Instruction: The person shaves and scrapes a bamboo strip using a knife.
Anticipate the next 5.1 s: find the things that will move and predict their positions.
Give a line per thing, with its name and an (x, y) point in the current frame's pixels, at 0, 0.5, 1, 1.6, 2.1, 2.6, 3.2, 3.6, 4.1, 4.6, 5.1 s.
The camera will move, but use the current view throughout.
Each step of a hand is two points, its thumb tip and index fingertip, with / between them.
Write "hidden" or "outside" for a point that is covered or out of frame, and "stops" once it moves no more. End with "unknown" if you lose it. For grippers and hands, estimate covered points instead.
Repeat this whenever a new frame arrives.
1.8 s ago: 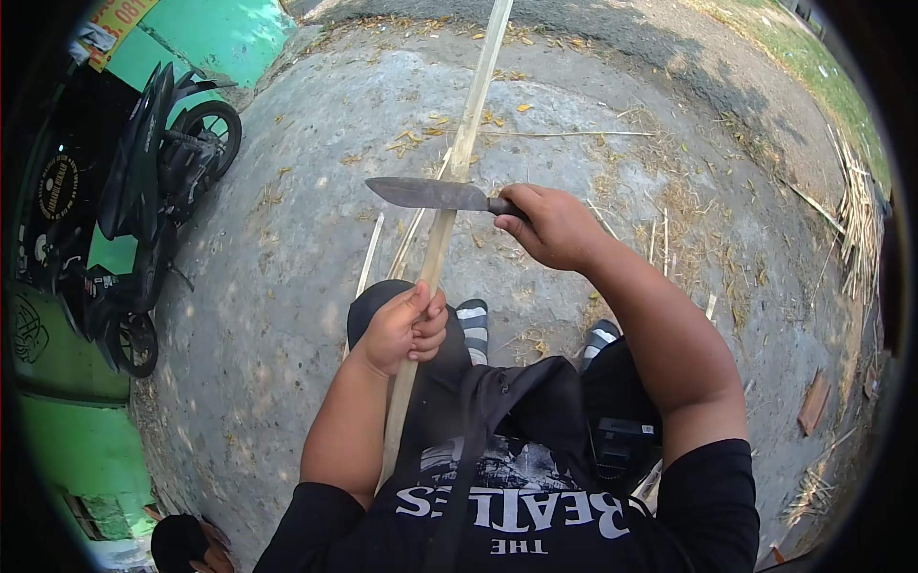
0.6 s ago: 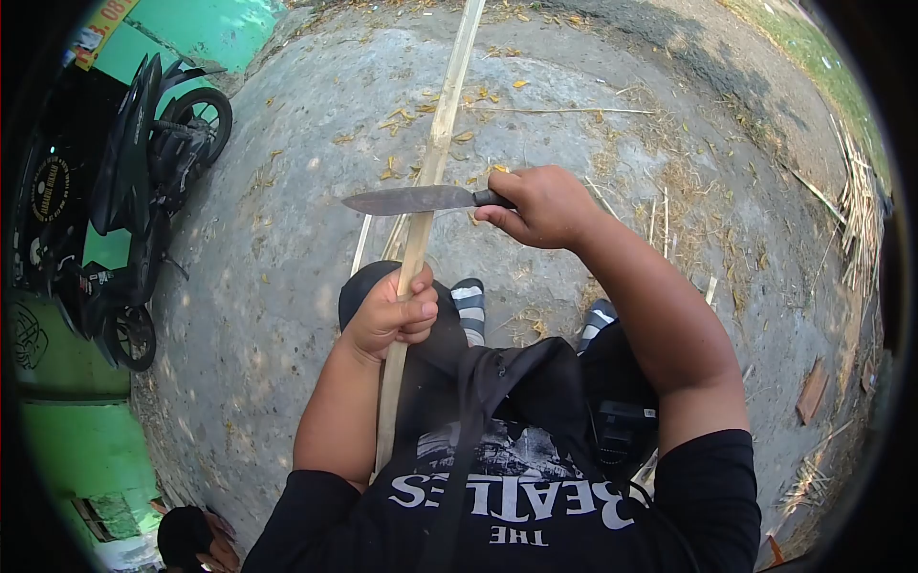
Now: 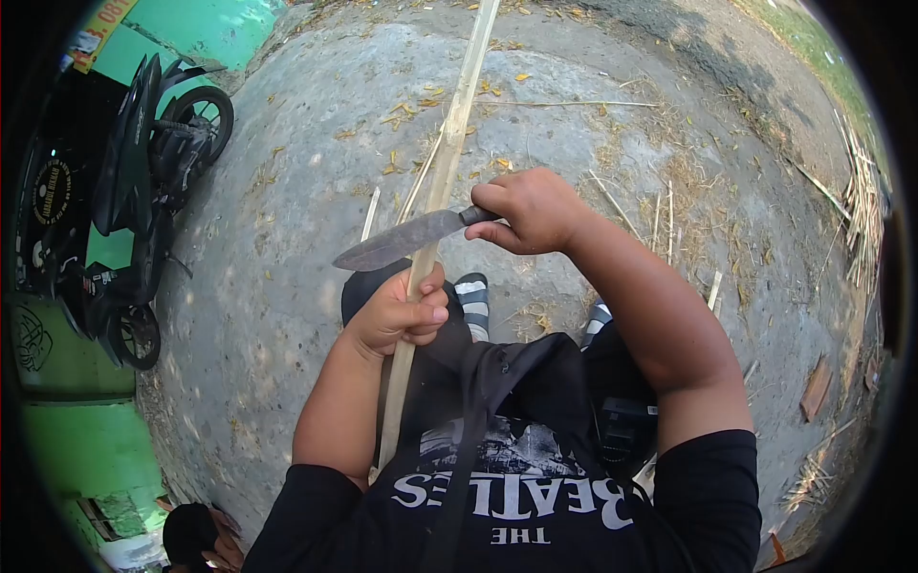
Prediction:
large knife with black handle: (419, 233) (440, 177) (421, 222) (468, 141) (448, 188) (458, 167) (453, 166) (438, 179) (398, 210) (414, 231) (477, 179)
long flat bamboo strip: (435, 209) (429, 231) (428, 242) (439, 217) (448, 211) (447, 207) (444, 214) (434, 217) (387, 238) (412, 217) (471, 210)
left hand: (442, 317)/(420, 293) (443, 312)/(420, 290) (448, 310)/(424, 286) (448, 315)/(424, 295) (455, 308)/(434, 294) (450, 310)/(431, 293) (440, 279)/(431, 297) (405, 271)/(424, 304) (381, 274)/(386, 291) (430, 275)/(408, 273) (482, 277)/(456, 264)
right hand: (469, 235)/(492, 210) (486, 201)/(514, 188) (476, 226)/(505, 208) (504, 177)/(530, 175) (497, 200)/(522, 186) (499, 189)/(523, 183) (497, 189)/(526, 183) (480, 196)/(506, 178) (435, 218)/(458, 196) (457, 247)/(488, 229) (515, 212)/(544, 210)

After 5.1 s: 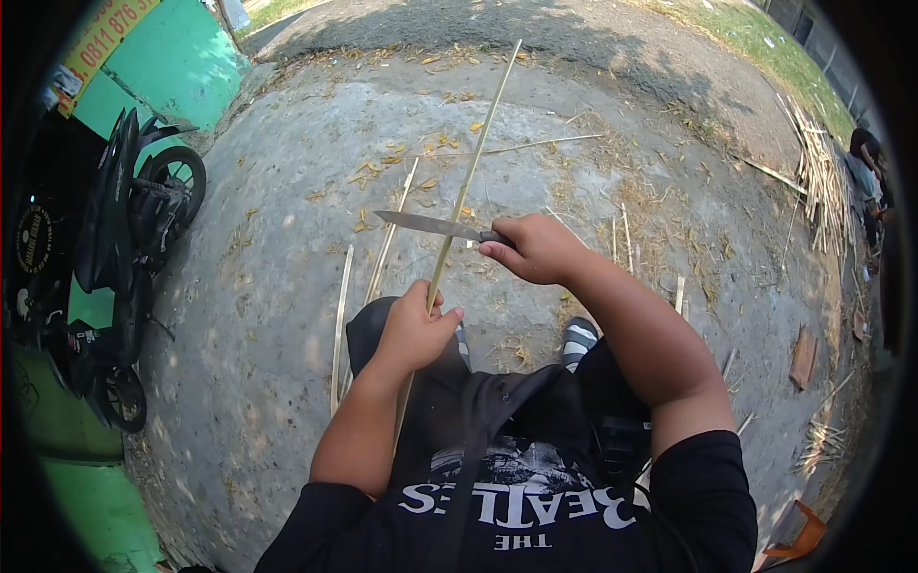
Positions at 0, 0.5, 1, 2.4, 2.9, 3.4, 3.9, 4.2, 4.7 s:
large knife with black handle: (446, 228) (430, 268) (419, 274) (423, 262) (432, 256) (429, 255) (433, 261) (427, 262) (419, 261)
long flat bamboo strip: (443, 255) (445, 255) (445, 257) (434, 275) (434, 273) (433, 274) stops
right hand: (481, 251)/(506, 247) (472, 278)/(495, 263) (460, 284)/(481, 267) (463, 279)/(487, 264) (470, 274)/(494, 260) (467, 267)/(490, 257) (474, 271)/(498, 259) (468, 273)/(493, 262) (462, 280)/(485, 267)

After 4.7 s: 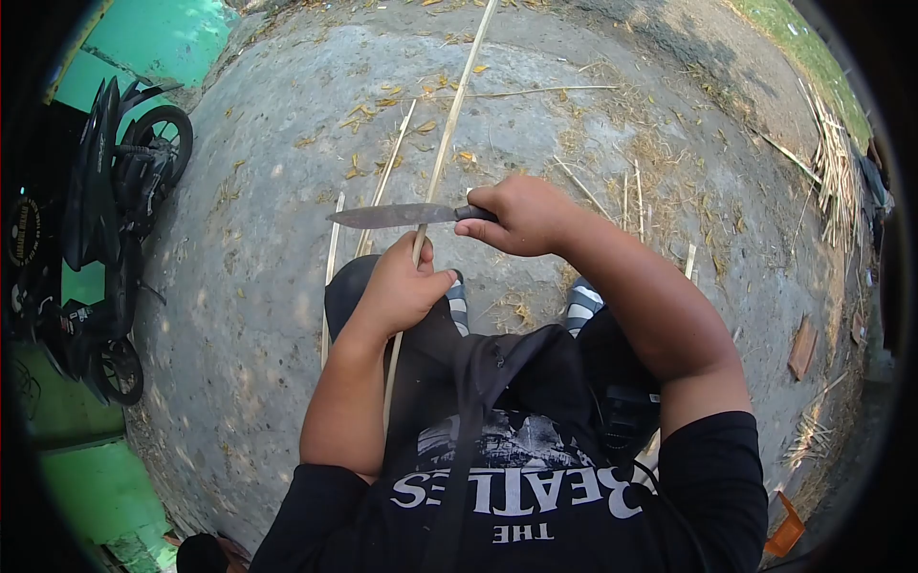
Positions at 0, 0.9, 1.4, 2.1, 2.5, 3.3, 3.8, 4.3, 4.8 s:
large knife with black handle: (412, 213) (435, 175) (416, 209) (425, 184) (426, 188) (433, 174) (444, 160) (439, 178) (461, 147)
long flat bamboo strip: (422, 232) (427, 227) (427, 229) (440, 221) stops
right hand: (462, 236)/(490, 222) (477, 202)/(505, 197) (464, 222)/(494, 211) (469, 206)/(500, 202) (472, 207)/(502, 198) (476, 200)/(505, 196) (482, 191)/(508, 188) (482, 198)/(510, 192) (495, 177)/(522, 179)

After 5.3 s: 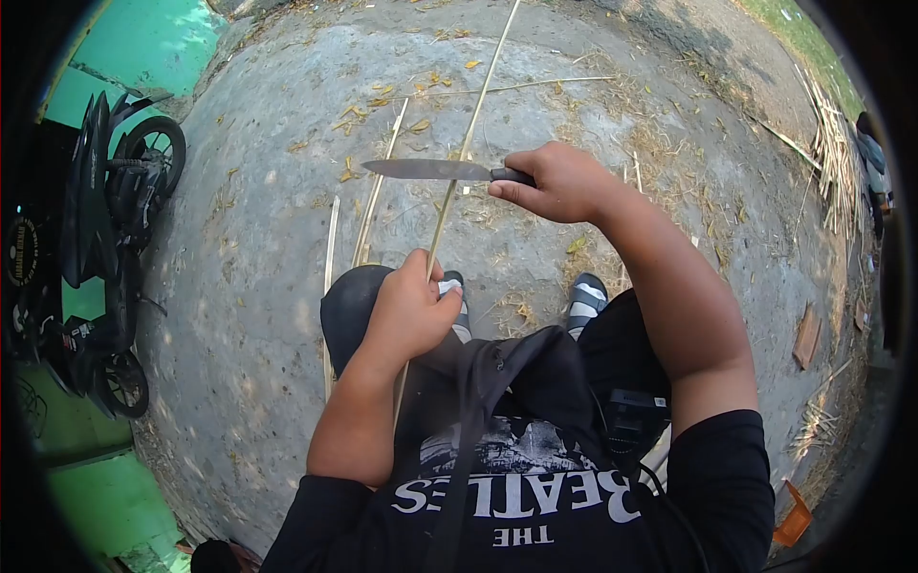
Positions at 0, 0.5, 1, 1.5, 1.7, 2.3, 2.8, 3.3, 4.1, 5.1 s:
large knife with black handle: (448, 169) (448, 172) (473, 121) (430, 176) (445, 158) (478, 123) (429, 175) (456, 161) (440, 153) (454, 154)
right hand: (493, 193)/(523, 187) (494, 189)/(523, 188) (503, 161)/(530, 170) (479, 197)/(506, 193) (485, 183)/(510, 186) (500, 163)/(527, 171) (474, 195)/(505, 192) (492, 182)/(522, 181) (481, 187)/(510, 184) (492, 179)/(521, 182)

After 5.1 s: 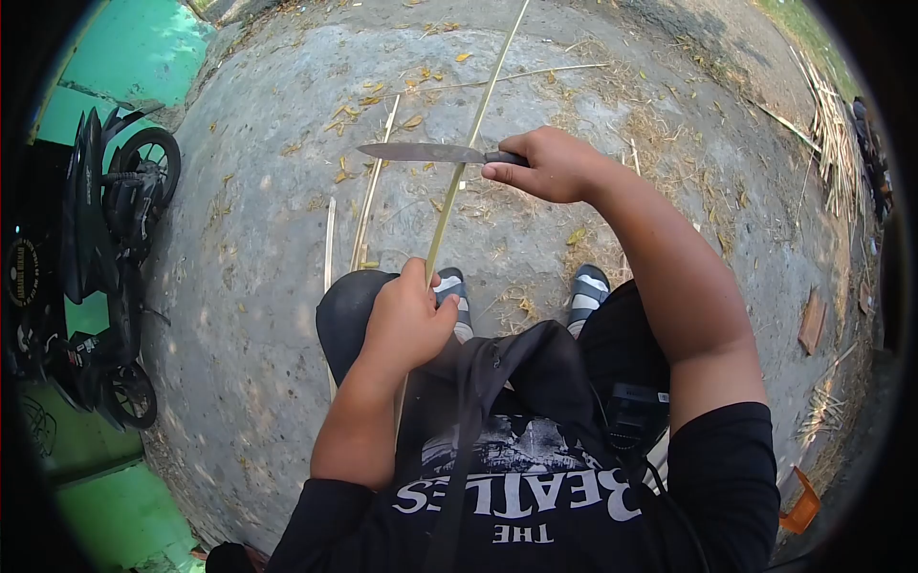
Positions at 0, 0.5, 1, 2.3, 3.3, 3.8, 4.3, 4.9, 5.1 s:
large knife with black handle: (443, 152) (423, 175) (454, 122) (423, 178) (471, 96) (565, 30) (548, 37) (525, 47) (496, 61)
long flat bamboo strip: (439, 232) (434, 230) (428, 233) (429, 224) (432, 224) (436, 205) (485, 218) (480, 227) (460, 217)
left hand: (454, 298)/(429, 287) (453, 295)/(427, 284) (452, 297)/(426, 287) (453, 295)/(425, 283) (456, 290)/(427, 286) (417, 275)/(441, 300) (450, 327)/(463, 325) (482, 272)/(478, 264) (459, 259)/(467, 259)
right hand: (483, 176)/(515, 177) (471, 197)/(501, 188) (490, 156)/(520, 162) (470, 202)/(501, 196) (505, 131)/(533, 142) (543, 88)/(543, 108) (532, 120)/(526, 123) (506, 137)/(512, 138) (512, 138)/(527, 141)

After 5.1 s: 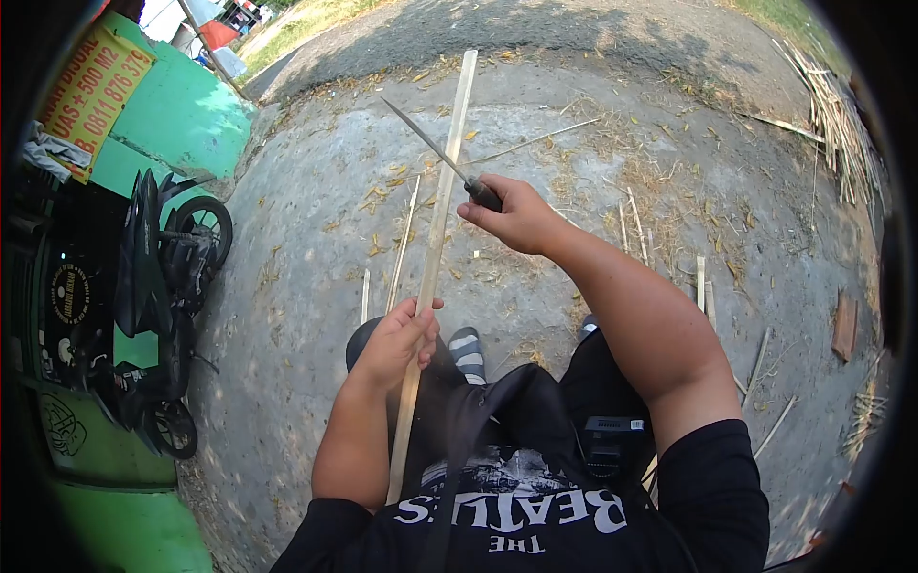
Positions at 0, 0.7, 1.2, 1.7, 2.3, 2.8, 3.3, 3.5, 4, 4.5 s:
large knife with black handle: (440, 155) (400, 252) (403, 234) (398, 250) (421, 204) (414, 223) (460, 138) (468, 133) (422, 220) (409, 259)
long flat bamboo strip: (429, 275) (406, 277) (407, 283) (407, 282) (405, 283) (410, 280) (425, 279) (437, 281) (415, 281) (406, 287)
left hand: (426, 305)/(441, 307) (402, 290)/(414, 310) (410, 294)/(418, 312) (409, 294)/(417, 313) (404, 297)/(413, 314) (409, 295)/(418, 314) (428, 306)/(432, 320) (439, 320)/(443, 326) (424, 286)/(433, 292) (427, 295)/(420, 294)
right hand: (457, 212)/(476, 211) (440, 266)/(455, 249) (437, 258)/(460, 243) (434, 264)/(457, 247) (448, 230)/(475, 224) (445, 241)/(471, 233) (450, 200)/(467, 200) (448, 200)/(471, 198) (463, 245)/(479, 237) (464, 262)/(470, 257)

